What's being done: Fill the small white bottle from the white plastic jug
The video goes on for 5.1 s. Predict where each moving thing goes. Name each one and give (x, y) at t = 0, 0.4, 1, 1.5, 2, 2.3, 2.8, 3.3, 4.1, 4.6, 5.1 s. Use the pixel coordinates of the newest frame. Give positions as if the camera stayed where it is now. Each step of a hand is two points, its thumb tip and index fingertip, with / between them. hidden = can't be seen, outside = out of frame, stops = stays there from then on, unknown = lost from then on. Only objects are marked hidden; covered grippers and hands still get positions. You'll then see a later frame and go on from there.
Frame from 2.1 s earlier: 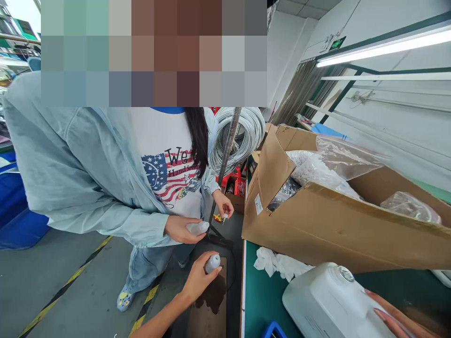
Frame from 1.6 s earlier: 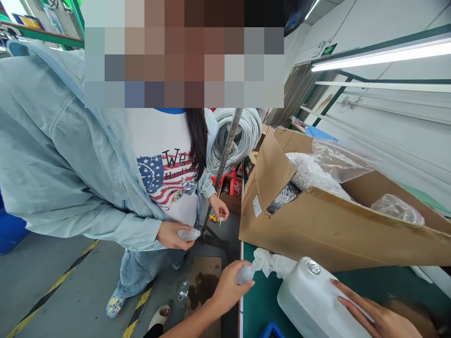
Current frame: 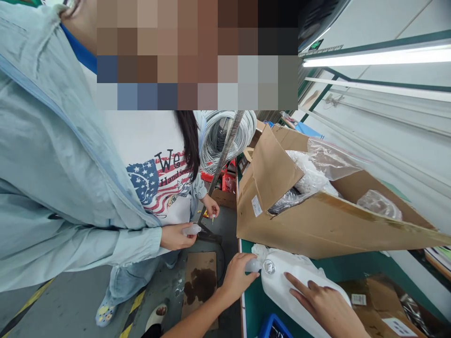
small white bottle: (252, 267) (249, 266) (247, 265) (243, 264) (240, 263) (239, 262) (236, 262) (234, 260) hidden hidden (237, 253)
white plastic jug: (300, 291) (293, 287) (292, 285) (287, 282) (284, 279) (281, 278) (278, 276) (275, 273) (277, 270) (277, 268) (280, 260)
left hand: (258, 276)/(259, 258) (253, 274)/(255, 258) (251, 273)/(253, 257) (248, 271)/(249, 256) (244, 269)/(246, 254) (242, 268)/(244, 254) (239, 268)/(240, 254) (236, 266)/(239, 253) (237, 261)/(236, 249) (238, 261)/(240, 250) (239, 258)/(242, 246)
right hand: (295, 291)/(286, 272) (289, 288)/(280, 271) (286, 284)/(278, 269) (281, 283)/(273, 267) (279, 281)/(270, 265) (275, 278)/(266, 263) (272, 278)/(263, 263) (269, 274)/(260, 260) (270, 270)/(261, 258) (270, 269)/(261, 257) (273, 263)/(263, 252)

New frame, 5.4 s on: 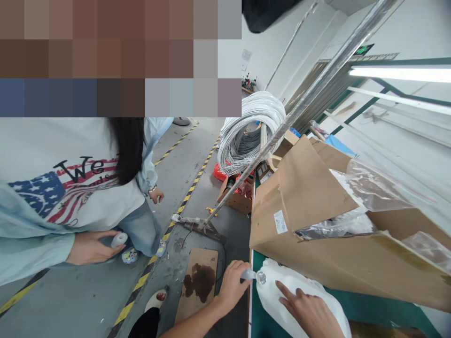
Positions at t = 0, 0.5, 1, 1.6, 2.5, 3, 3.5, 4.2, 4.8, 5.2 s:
small white bottle: (248, 275) (243, 277) (241, 275) (240, 275) stops
white plastic jug: (299, 300) (293, 303) (289, 301) (289, 300) (287, 299) stops
left hand: (250, 281)/(254, 267) (245, 283)/(250, 269) (242, 281)/(247, 268) (241, 281)/(246, 268) (240, 279)/(245, 266) stops
right hand: (288, 298)/(278, 281) (282, 301)/(273, 283) (279, 299)/(271, 282) (278, 297)/(269, 281) (277, 295)/(268, 280) (274, 293)/(265, 278) stops

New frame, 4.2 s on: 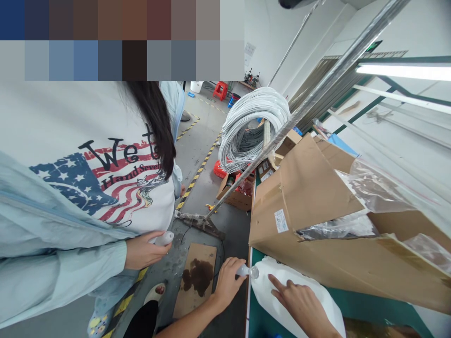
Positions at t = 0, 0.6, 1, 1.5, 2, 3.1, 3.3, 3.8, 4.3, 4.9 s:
right hand: (280, 290)/(271, 275) (278, 290)/(269, 275) (278, 290)/(269, 274) (278, 289)/(269, 273) (277, 288)/(269, 273) (277, 287)/(268, 273) (277, 287)/(268, 272) (277, 287)/(268, 273) (275, 287)/(267, 272) (288, 295)/(279, 278)

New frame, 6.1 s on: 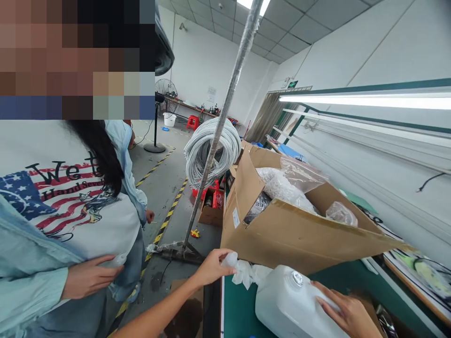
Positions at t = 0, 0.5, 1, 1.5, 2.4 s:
small white bottle: (229, 260) (235, 271) (231, 273) (232, 276) (219, 259)
white plastic jug: (296, 305) (310, 336) outside outside (290, 306)
left hand: (238, 274)/(238, 258) (244, 285)/(243, 266) (240, 286)/(240, 270) (241, 288)/(240, 270) (227, 267)/(223, 250)
right hand: (324, 301)/(311, 284) outside/(332, 324) outside (323, 328)/(334, 333) (291, 285)/(300, 283)

